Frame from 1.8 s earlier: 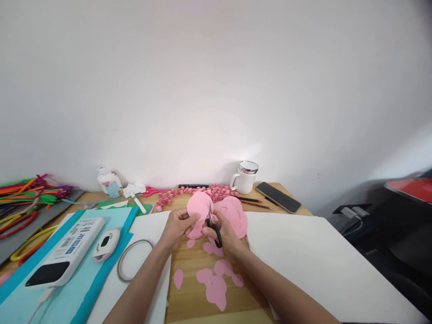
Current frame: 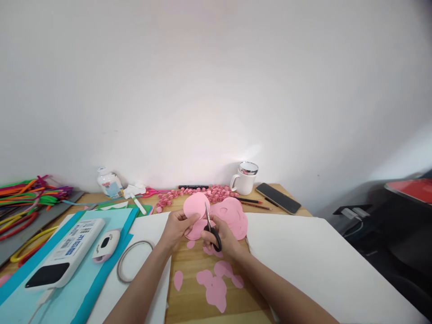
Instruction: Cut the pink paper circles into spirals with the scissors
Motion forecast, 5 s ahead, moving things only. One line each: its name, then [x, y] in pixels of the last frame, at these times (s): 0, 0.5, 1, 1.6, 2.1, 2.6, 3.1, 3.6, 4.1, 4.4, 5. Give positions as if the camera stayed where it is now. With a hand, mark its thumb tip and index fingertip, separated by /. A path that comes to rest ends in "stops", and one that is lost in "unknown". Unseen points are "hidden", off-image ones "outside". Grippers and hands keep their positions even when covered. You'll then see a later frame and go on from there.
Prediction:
right hand: [200, 235]/[202, 222] [202, 232]/[205, 216] [202, 230]/[204, 216] [200, 234]/[204, 218] [202, 233]/[204, 216] [201, 232]/[203, 223] [199, 240]/[202, 227] [200, 237]/[200, 229] [199, 237]/[199, 232] [199, 240]/[203, 228] [199, 236]/[203, 229]

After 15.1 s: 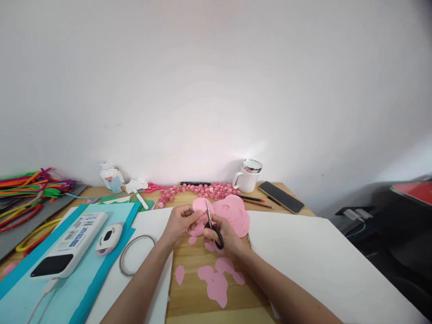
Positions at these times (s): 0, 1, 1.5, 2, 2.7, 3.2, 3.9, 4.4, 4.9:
black-handled scissors: [213, 228] [212, 228] [212, 227] [213, 228] [212, 226] [213, 229] [212, 229] [226, 213] [227, 213]
pink paper circle: [201, 209] [203, 205] [202, 206] [204, 205] [204, 206] [201, 209] [201, 210] [216, 217] [216, 217]
left hand: [204, 212]/[198, 220] [207, 210]/[202, 225] [204, 208]/[200, 220] [202, 206]/[198, 215] [204, 209]/[200, 219] [196, 204]/[194, 211] [205, 212]/[199, 222] [205, 217]/[203, 217] [203, 231]/[206, 223]
right hand: [201, 234]/[203, 228] [199, 235]/[204, 229] [201, 232]/[204, 229] [200, 234]/[204, 231] [201, 233]/[203, 227] [201, 233]/[206, 232] [201, 235]/[204, 229] [215, 209]/[218, 214] unknown

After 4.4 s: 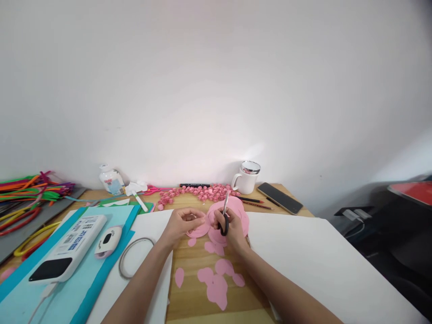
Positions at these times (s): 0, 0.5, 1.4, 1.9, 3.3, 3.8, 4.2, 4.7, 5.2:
black-handled scissors: [225, 214] [226, 214] [227, 215] [235, 214] [245, 214] [240, 209] [237, 208] [221, 218] [217, 220]
pink paper circle: [215, 219] [215, 219] [215, 219] [218, 219] [223, 214] [223, 213] [219, 206] [216, 204] [216, 202]
pink paper circle: [198, 228] [198, 228] [198, 228] [198, 228] [198, 228] [198, 228] [202, 220] [200, 218] [197, 216]
left hand: [205, 219]/[202, 218] [203, 233]/[206, 224] [192, 212]/[191, 202] [204, 216]/[210, 201] [204, 235]/[205, 220] [202, 230]/[202, 225] [201, 234]/[202, 227] [197, 223]/[197, 235] [195, 226]/[196, 232]

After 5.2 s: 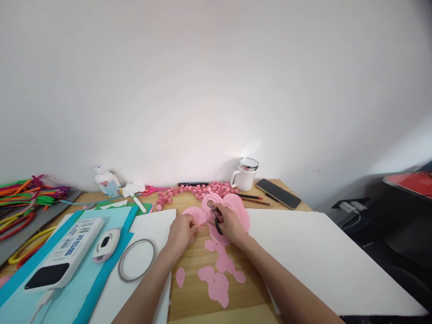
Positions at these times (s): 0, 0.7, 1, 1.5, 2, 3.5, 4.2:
black-handled scissors: [217, 219] [226, 212] [216, 221] [216, 225] stops
pink paper circle: [196, 216] [209, 209] [192, 199] [196, 203] stops
left hand: [194, 225]/[196, 231] [210, 215]/[205, 220] [202, 209]/[202, 222] [205, 215]/[204, 229] [204, 212]/[199, 228] [204, 212]/[196, 230] [204, 214]/[194, 229]
right hand: [210, 219]/[210, 208] [210, 214]/[219, 213] [205, 227]/[206, 220] [203, 233]/[207, 227] [202, 231]/[206, 230] [200, 230]/[206, 229] [202, 227]/[207, 225]

